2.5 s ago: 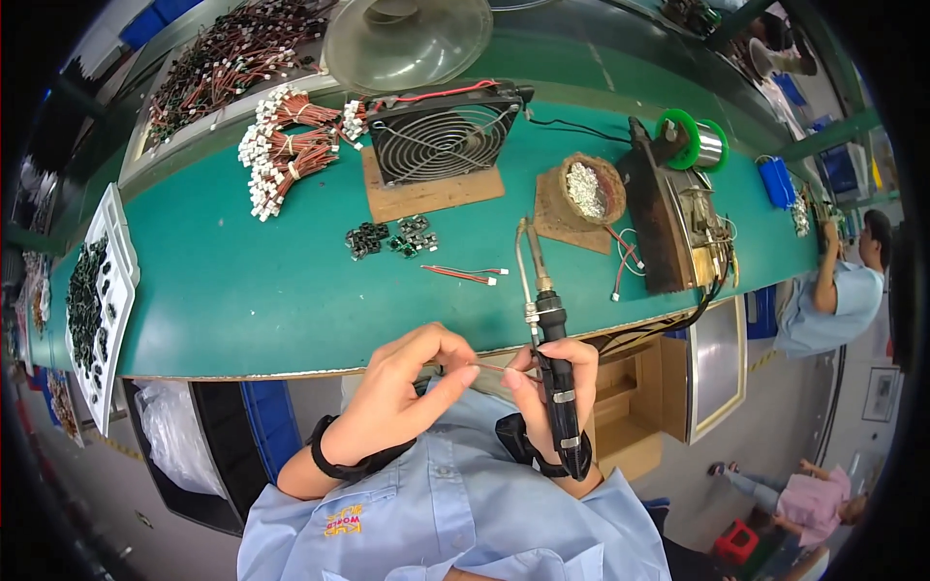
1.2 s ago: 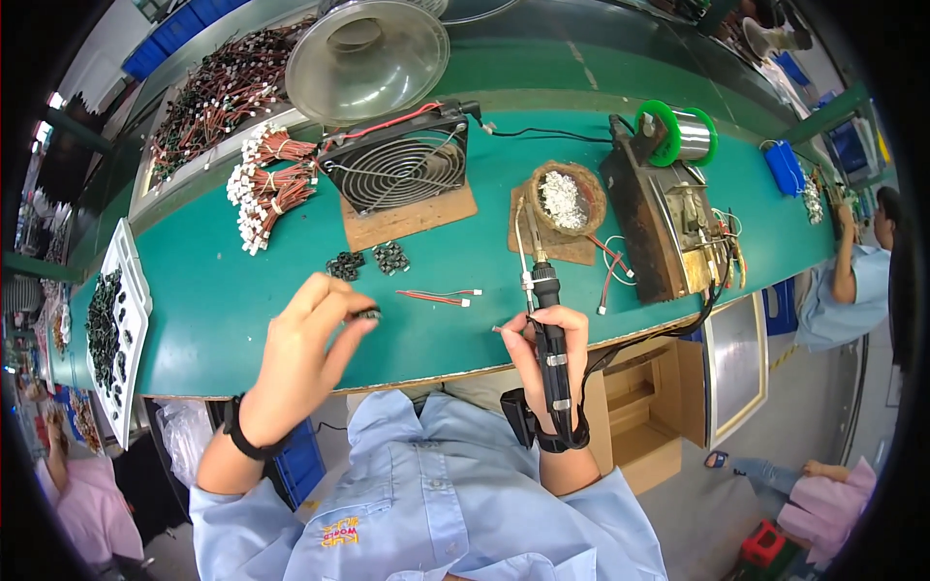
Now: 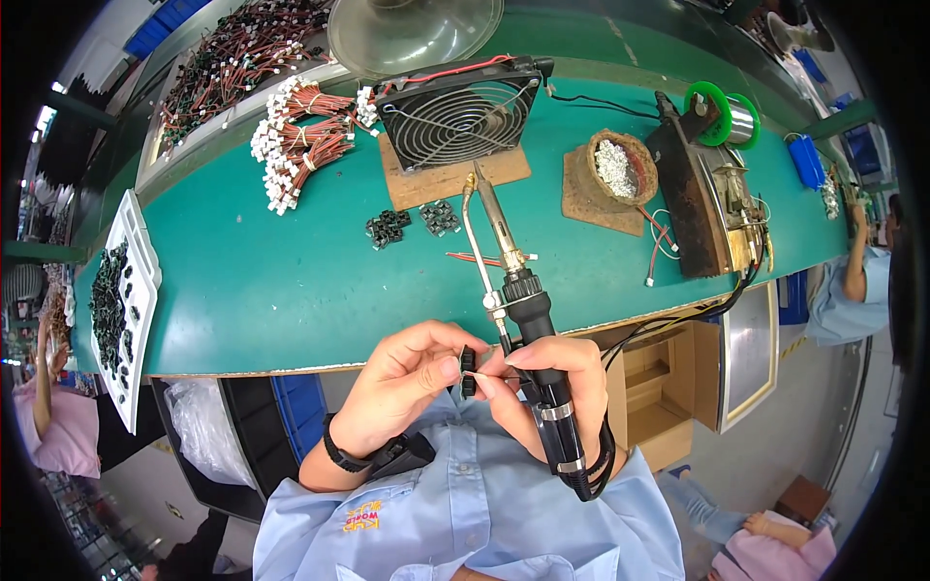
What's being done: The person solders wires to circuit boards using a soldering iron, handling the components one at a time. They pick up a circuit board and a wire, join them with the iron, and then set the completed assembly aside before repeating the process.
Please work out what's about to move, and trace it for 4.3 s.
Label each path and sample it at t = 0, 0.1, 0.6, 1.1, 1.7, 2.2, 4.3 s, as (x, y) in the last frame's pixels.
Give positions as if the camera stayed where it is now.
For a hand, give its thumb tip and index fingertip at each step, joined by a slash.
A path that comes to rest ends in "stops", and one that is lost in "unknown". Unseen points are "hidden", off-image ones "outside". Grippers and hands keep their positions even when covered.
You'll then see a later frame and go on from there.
black soldering iron with solder feed tube: (538, 316) (531, 320) (531, 321) (530, 321) (531, 320) (532, 324) (541, 401)
small green circuit board: (466, 370) (467, 371) (467, 372) (469, 373) (472, 373) (477, 376) (448, 314)
red and black wire with white connector: (493, 369) (486, 377) (489, 377) (492, 377) (496, 374) (499, 377) (491, 284)

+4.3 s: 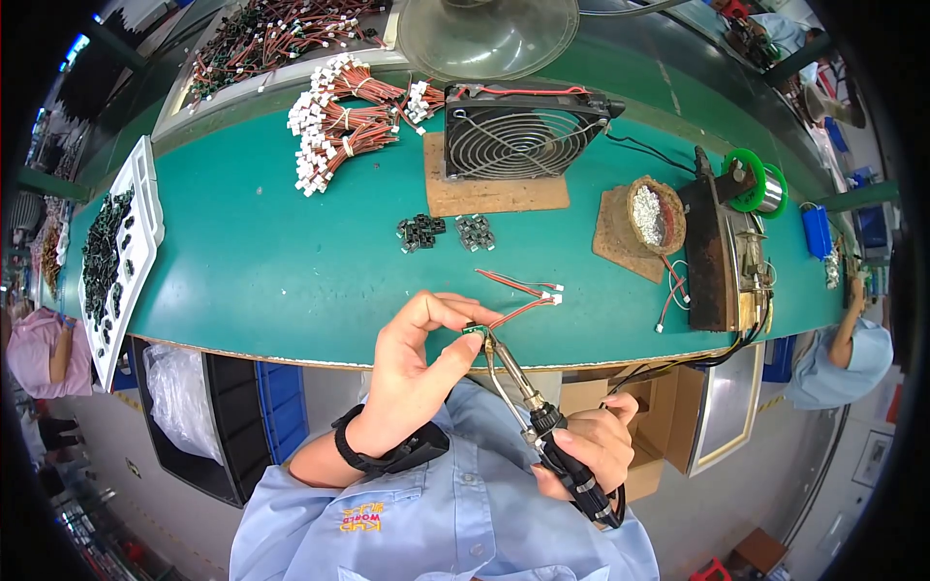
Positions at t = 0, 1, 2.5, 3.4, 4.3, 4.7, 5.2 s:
black soldering iron with solder feed tube: (548, 428) (547, 431) (576, 292) (587, 346) (612, 340) (597, 346) (584, 345)
small green circuit board: (475, 333) (477, 334) (372, 318) hidden (506, 366) (505, 374) (506, 378)
red and black wire with white connector: (523, 309) (531, 310) (416, 308) hidden (553, 358) (541, 369) (540, 370)
red and black wire with white connector: (513, 285) (513, 285) (521, 288) (541, 378) (559, 393) (535, 402) (534, 408)
left hand: (477, 339)/(463, 331) (476, 341)/(466, 335) (364, 314)/(361, 296) (506, 380)/(516, 377) (501, 373)/(504, 340) (487, 364)/(515, 342) (490, 363)/(525, 349)
right hand: (528, 464)/(555, 433) (524, 466)/(553, 437) (549, 314)/(559, 295) (537, 383)/(568, 367) (547, 395)/(606, 366) (526, 407)/(585, 382) (515, 408)/(570, 390)

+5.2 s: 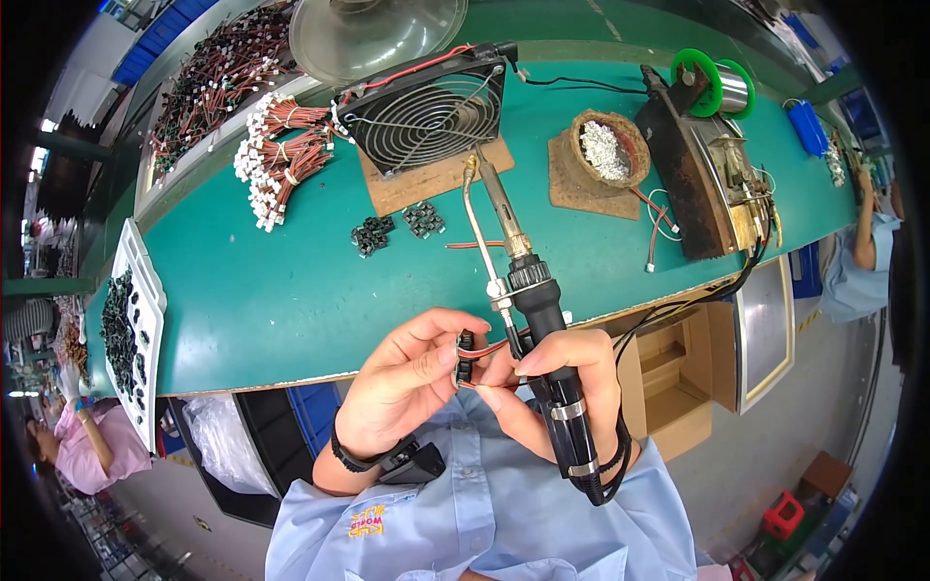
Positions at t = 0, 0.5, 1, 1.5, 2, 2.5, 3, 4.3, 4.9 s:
left hand: (442, 347)/(479, 326) (444, 348)/(481, 327) (445, 352)/(481, 327) (445, 349)/(477, 326) (437, 356)/(460, 326) stops

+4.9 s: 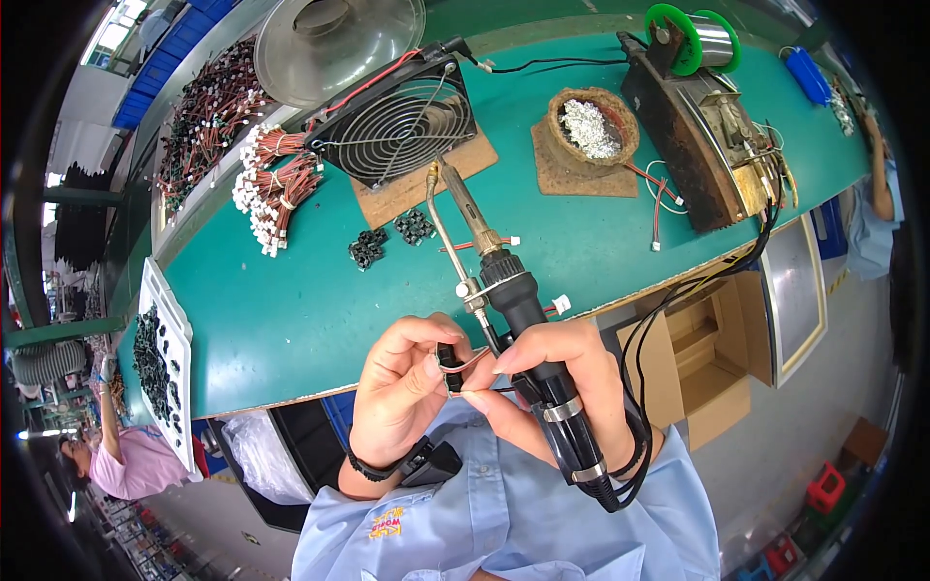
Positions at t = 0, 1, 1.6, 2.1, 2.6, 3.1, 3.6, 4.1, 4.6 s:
black soldering iron with solder feed tube: (519, 302) (570, 319) (553, 303) (541, 288) (527, 293) (508, 309) stops
small green circuit board: (449, 367) (457, 406) (446, 380) (437, 359) (447, 364) stops
red and black wire with white connector: (481, 353) hidden hidden (463, 329) (478, 348) stops
red and black wire with white connector: (491, 389) (500, 366) (502, 362) (489, 354) (497, 377) (483, 388) (483, 387) (487, 385) (491, 384)
left hand: (429, 370)/(446, 337) (460, 383)/(474, 389) (474, 375)/(477, 368) (436, 359)/(434, 327) (427, 362)/(457, 333) (419, 357)/(457, 332) (422, 357)/(457, 333) (424, 360)/(453, 332) (424, 365)/(452, 333)
right hand: (476, 399)/(500, 356) (509, 373)/(530, 365) (502, 374)/(537, 332) (496, 362)/(537, 308) (482, 385)/(513, 339) (467, 397)/(493, 368) (466, 395)/(483, 369) (469, 396)/(488, 364) (475, 389)/(499, 349)

